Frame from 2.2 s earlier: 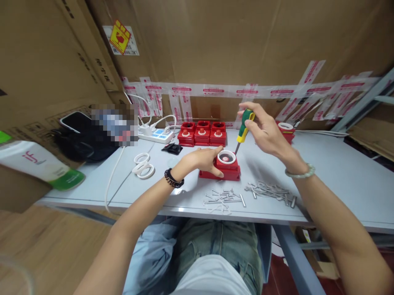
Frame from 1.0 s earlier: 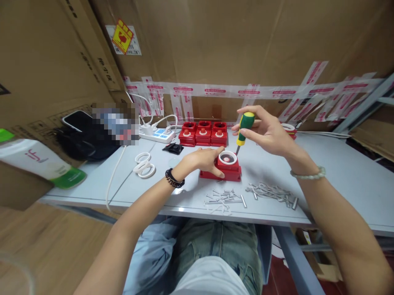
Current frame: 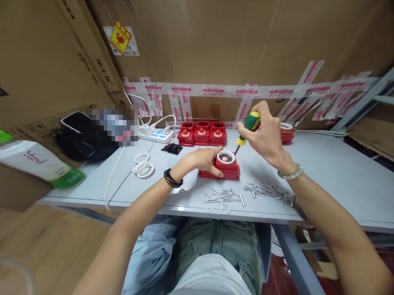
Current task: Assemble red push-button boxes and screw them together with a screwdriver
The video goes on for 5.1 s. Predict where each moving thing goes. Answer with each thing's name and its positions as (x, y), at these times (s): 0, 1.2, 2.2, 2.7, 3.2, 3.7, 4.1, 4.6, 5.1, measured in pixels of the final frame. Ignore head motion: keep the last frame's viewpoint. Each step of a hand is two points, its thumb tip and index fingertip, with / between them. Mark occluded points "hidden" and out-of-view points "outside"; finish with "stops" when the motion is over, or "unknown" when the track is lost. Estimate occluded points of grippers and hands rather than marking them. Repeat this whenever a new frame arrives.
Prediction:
green and yellow screwdriver: (246, 131) (237, 153) (259, 139) (254, 142) (255, 141) (255, 141) (245, 141) stops
right hand: (239, 125)/(248, 117) (232, 145)/(241, 141) (256, 128)/(265, 124) (251, 133)/(258, 131) (252, 132)/(260, 130) (252, 131)/(260, 128) (239, 130)/(245, 125) (238, 125)/(236, 123) (232, 132)/(235, 121)

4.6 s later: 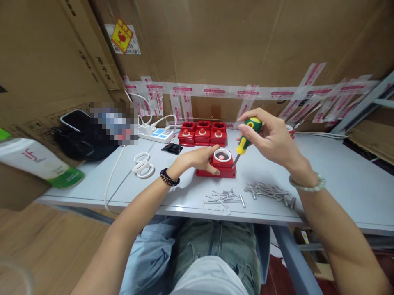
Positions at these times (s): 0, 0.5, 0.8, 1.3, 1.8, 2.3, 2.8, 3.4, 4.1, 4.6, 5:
right hand: (241, 125)/(239, 124) (234, 133)/(238, 121) (242, 131)/(237, 118) (236, 132)/(239, 119) (238, 133)/(240, 118) (241, 135)/(237, 118) (240, 136)/(238, 121) (234, 130)/(244, 127) (237, 133)/(242, 124) (234, 134)/(250, 124) (235, 144)/(244, 126)

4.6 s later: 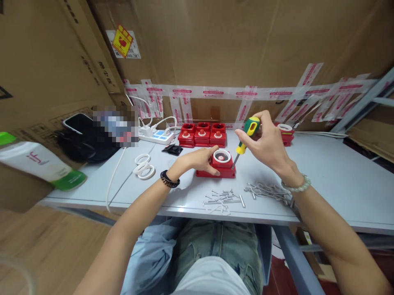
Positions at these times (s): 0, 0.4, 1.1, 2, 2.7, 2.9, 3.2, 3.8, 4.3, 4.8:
green and yellow screwdriver: (245, 140) (242, 140) (247, 141) (223, 160) (239, 130) (235, 132) (239, 132) (273, 120) stops
red push-button box with white ring: (218, 166) (218, 166) (217, 166) (214, 165) (230, 169) (229, 169) (230, 169) (231, 168) (232, 168) (231, 163)
left hand: (219, 176)/(221, 154) (219, 176)/(221, 153) (221, 175)/(222, 152) (207, 174)/(207, 159) (224, 180)/(215, 165) (223, 181)/(215, 165) (222, 183)/(217, 163) (213, 168)/(221, 164) (210, 164)/(219, 166) (218, 165)/(215, 172)
right hand: (233, 135)/(248, 125) (234, 144)/(242, 127) (239, 133)/(251, 125) (214, 156)/(222, 147) (233, 119)/(246, 113) (230, 122)/(241, 117) (235, 121)/(247, 116) (273, 108)/(291, 103) (271, 111)/(287, 107) (272, 110)/(288, 106)

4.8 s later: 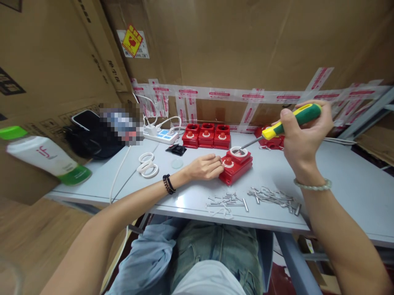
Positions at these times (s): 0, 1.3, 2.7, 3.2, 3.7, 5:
green and yellow screwdriver: (281, 126) (286, 127) (282, 127) (248, 138) (247, 138) (247, 143)
red push-button box with white ring: (235, 166) (239, 167) (239, 167) (239, 175) stops
left hand: (221, 168)/(218, 174) (229, 175)/(233, 172) (245, 183)/(231, 161) (232, 188)/(226, 168) stops
right hand: (280, 114)/(297, 111) (287, 113)/(305, 109) (282, 114)/(300, 111) (244, 127)/(257, 123) (243, 128)/(256, 122) (245, 132)/(256, 128)

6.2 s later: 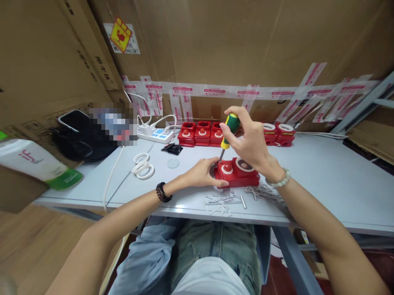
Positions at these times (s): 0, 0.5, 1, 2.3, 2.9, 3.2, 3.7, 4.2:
right hand: (222, 126)/(224, 117) (230, 122)/(234, 115) (225, 129)/(218, 112) (228, 135)/(227, 110) (225, 134)/(224, 112) (229, 130)/(226, 109) (228, 131)/(226, 108) (223, 131)/(224, 114)

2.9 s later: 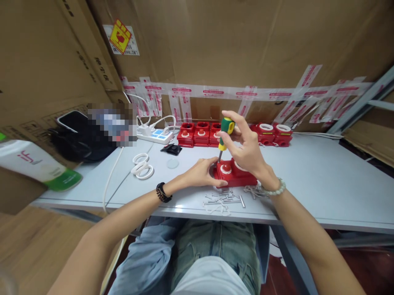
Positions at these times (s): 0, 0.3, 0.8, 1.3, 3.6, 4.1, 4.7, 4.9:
green and yellow screwdriver: (225, 137) (228, 136) (227, 136) (227, 136) (218, 161) (242, 141) (243, 143) (246, 145)
left hand: (227, 185)/(219, 171) (228, 184)/(218, 171) (228, 184)/(219, 171) (228, 184)/(217, 171) (223, 181)/(220, 165) stops
right hand: (223, 134)/(222, 113) (227, 130)/(224, 110) (226, 131)/(224, 109) (221, 131)/(222, 115) (209, 156)/(213, 142) (235, 130)/(247, 120) (240, 130)/(250, 124) (244, 131)/(255, 127)

